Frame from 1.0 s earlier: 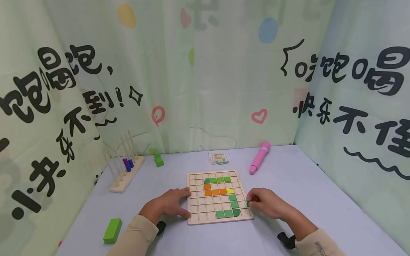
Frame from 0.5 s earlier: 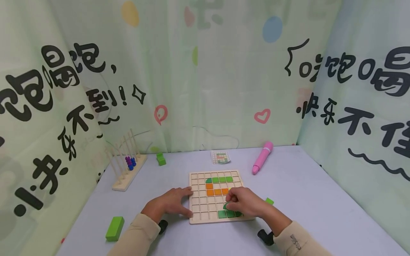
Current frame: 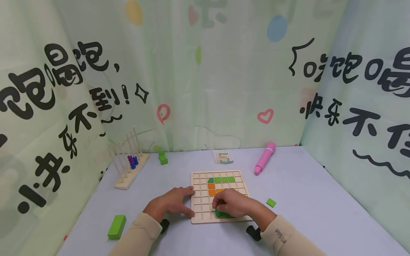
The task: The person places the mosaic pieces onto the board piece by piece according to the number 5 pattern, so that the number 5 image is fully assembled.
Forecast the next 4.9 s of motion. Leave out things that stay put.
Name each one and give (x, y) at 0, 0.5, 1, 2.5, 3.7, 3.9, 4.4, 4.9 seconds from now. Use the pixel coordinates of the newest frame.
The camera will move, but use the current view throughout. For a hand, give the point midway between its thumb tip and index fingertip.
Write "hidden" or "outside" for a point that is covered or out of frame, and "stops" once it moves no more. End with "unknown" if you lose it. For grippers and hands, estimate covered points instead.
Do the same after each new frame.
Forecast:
light green square mosaic tile: (271, 203) (271, 203) (271, 203) hidden (261, 196) (255, 195) (237, 197) hidden
right hand: (222, 207) (216, 210) (216, 213) (264, 196) (264, 194) (260, 194) (242, 195) unknown

